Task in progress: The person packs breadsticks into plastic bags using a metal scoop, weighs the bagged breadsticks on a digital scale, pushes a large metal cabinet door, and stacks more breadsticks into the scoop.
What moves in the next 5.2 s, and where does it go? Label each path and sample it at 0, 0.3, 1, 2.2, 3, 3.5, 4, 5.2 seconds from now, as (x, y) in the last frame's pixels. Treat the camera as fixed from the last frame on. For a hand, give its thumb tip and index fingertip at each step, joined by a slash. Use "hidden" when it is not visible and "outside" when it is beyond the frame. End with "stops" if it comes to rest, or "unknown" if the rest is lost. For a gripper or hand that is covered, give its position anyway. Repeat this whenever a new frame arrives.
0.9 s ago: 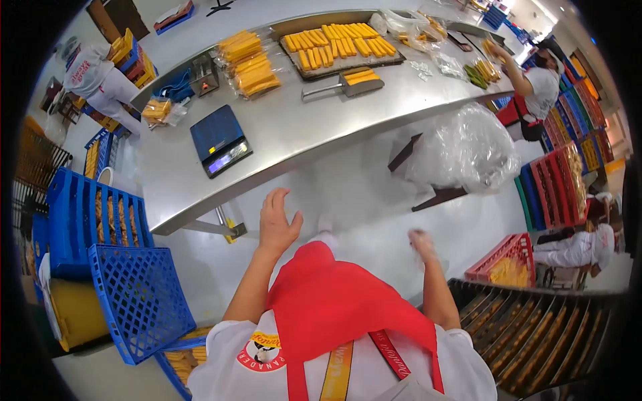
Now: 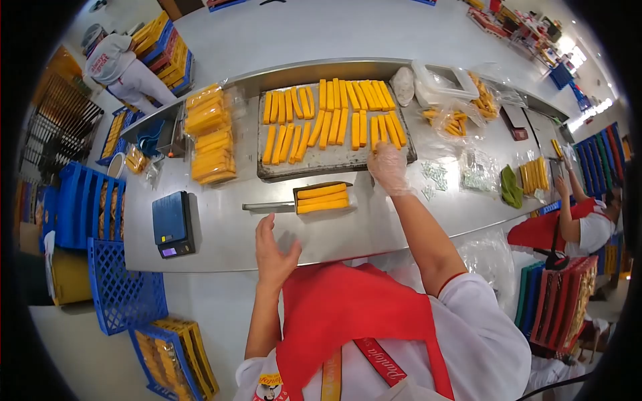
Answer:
yellow breadstick: (374, 133) (373, 131) (328, 198) (356, 144) (374, 139) stops
yellow breadstick: (392, 131) (392, 131) (392, 131) (392, 131) (392, 131) (391, 131) (329, 195) (329, 193)
yellow breadstick: (383, 130) (383, 130) (383, 130) (383, 130) (383, 130) (383, 130) (383, 130) (389, 148)
left hand: (296, 243)/(272, 215) (305, 230)/(282, 203) (320, 212)/(307, 185) (320, 220)/(308, 192) (318, 222)/(306, 193) stops
right hand: (371, 151)/(378, 152) (373, 144)/(383, 143) (355, 198)/(343, 187) (372, 159)/(374, 151) (403, 137)/(407, 137) (392, 146)/(399, 145) (363, 201)/(354, 194) (398, 139)/(392, 136)

